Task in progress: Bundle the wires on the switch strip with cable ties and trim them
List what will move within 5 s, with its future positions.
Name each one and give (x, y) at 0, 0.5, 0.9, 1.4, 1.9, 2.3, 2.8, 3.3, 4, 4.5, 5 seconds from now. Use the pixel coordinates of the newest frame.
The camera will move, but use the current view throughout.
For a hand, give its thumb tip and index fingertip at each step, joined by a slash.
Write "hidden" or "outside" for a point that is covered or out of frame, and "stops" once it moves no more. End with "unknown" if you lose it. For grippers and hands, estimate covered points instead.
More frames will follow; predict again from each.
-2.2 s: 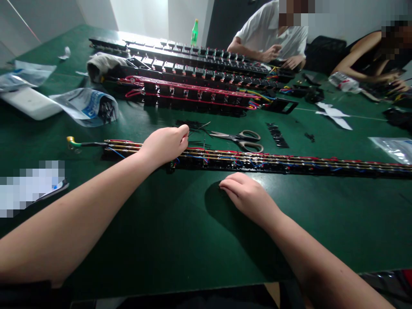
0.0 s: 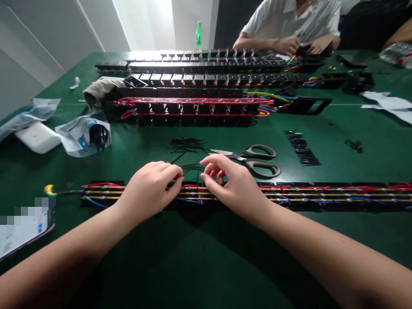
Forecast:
black cable tie: (198, 176) (192, 182) (191, 182) (194, 183) (198, 174) (207, 175) (210, 172) (200, 183) (200, 186) (199, 178) (198, 177)
left hand: (180, 176)/(179, 179) (189, 183)/(190, 186) (189, 184)/(190, 186) (189, 183)/(189, 185) (192, 186)/(191, 187) (197, 200)/(198, 186) (193, 192)/(195, 187) (188, 189)/(197, 191) (189, 202)/(199, 199) (195, 199)/(199, 200) (197, 195)/(198, 197)
right hand: (203, 173)/(199, 165) (200, 182)/(191, 183) (201, 180)/(193, 180) (204, 180)/(200, 177) (202, 185)/(196, 183) (207, 167)/(209, 160) (210, 162)/(215, 157) (202, 176)/(204, 176) (203, 180)/(203, 183) (202, 180)/(203, 182) (200, 187)/(200, 189)

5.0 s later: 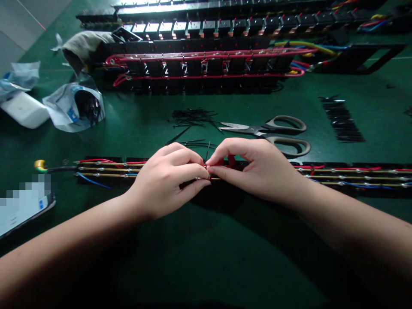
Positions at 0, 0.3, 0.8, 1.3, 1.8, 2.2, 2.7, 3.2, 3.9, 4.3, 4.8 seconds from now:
black cable tie: (207, 156) (206, 158) (206, 159) (206, 160) (207, 160) (207, 160) (207, 161) (208, 162) (208, 163) (208, 177) (202, 187)
left hand: (206, 178)/(207, 180) (207, 175)/(206, 177) (207, 175)/(205, 179) (206, 175)/(204, 179) (205, 173)/(202, 179) (204, 171)/(200, 177) (205, 170)/(202, 172) (205, 171)/(203, 174) (206, 174)/(204, 177) (204, 178)/(204, 180) (198, 193)/(196, 198)
right hand: (210, 169)/(210, 170) (212, 172)/(207, 169) (212, 171)/(210, 172) (212, 173)/(211, 173) (212, 173)/(210, 173) (214, 170)/(207, 173) (212, 170)/(208, 172) (214, 167)/(210, 170) (215, 162)/(213, 164) (224, 174)/(207, 170) (207, 186)/(204, 181)

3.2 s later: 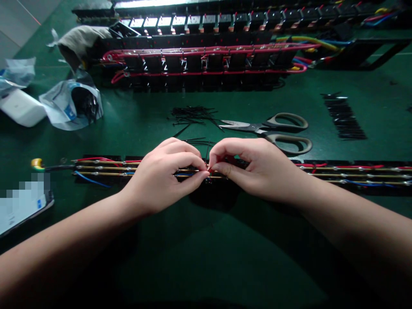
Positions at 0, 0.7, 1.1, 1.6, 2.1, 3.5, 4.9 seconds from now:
black cable tie: (208, 160) (208, 161) (208, 175) (201, 185) (205, 185) (208, 163) hidden
left hand: (205, 169)/(203, 173) (206, 173)/(205, 175) (204, 176)/(204, 179) (198, 192)/(196, 196) (201, 194)/(200, 199) (200, 199)/(194, 202) (202, 199)/(190, 201)
right hand: (214, 165)/(210, 168) (216, 160)/(213, 162) (225, 172)/(208, 168) (207, 184)/(204, 179) (207, 182)/(207, 182) (216, 170)/(211, 176) (190, 138)/(188, 142)

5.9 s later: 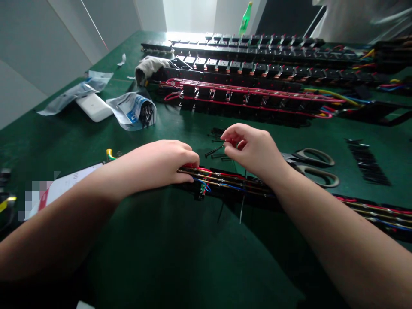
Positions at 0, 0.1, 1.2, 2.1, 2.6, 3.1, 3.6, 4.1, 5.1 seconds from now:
black cable tie: (224, 146) (224, 146) (222, 153) (220, 157) (210, 169) (210, 167) (209, 166) stops
left hand: (191, 177)/(194, 172) (191, 176)/(193, 172) (195, 196)/(200, 171) (206, 190)/(209, 167) (210, 156)/(208, 164) (206, 160)/(207, 167) (206, 162)/(210, 161) (203, 162)/(209, 160) (202, 163)/(207, 164)
right hand: (227, 146)/(222, 141) (227, 145)/(221, 141) (222, 143)/(220, 142) (222, 141)/(224, 138) (216, 182)/(213, 187) (213, 187)/(213, 193) (213, 181)/(214, 185) (215, 169)/(215, 169) (215, 165)/(216, 166)

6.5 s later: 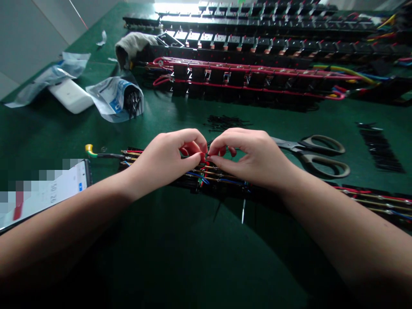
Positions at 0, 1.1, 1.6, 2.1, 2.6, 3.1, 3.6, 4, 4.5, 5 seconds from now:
black cable tie: (207, 154) (207, 155) (207, 157) (212, 147) (209, 157) (210, 157) (207, 155) (204, 151) stops
left hand: (198, 156)/(203, 153) (202, 159)/(204, 159) (201, 161)/(199, 164) (203, 161)/(202, 162) (204, 161)/(204, 164) (202, 162)/(202, 165) (204, 157)/(204, 159) (204, 153)/(204, 154) stops
right hand: (213, 155)/(210, 156) (213, 155)/(210, 156) (214, 155)/(211, 157) (217, 146)/(218, 144) (214, 157)/(213, 160) (216, 156)/(217, 158) (212, 155)/(210, 154) (214, 160)/(208, 162) stops

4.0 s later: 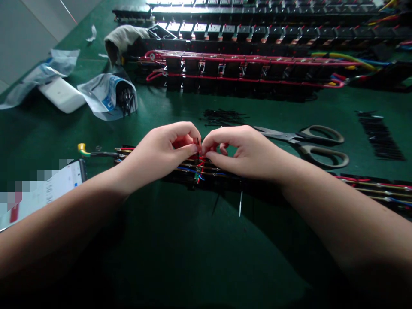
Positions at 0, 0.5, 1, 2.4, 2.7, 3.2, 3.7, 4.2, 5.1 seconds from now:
black cable tie: (200, 147) (199, 148) (200, 146) (210, 143) (210, 144) (219, 146) (203, 145) (203, 144) (207, 139)
right hand: (210, 155)/(203, 158) (209, 156)/(202, 160) (209, 157)/(202, 160) (223, 148)/(217, 147) (223, 149)/(218, 151) (221, 121)/(217, 119) (213, 131)/(206, 119) (211, 143)/(202, 126) (209, 128)/(220, 123)

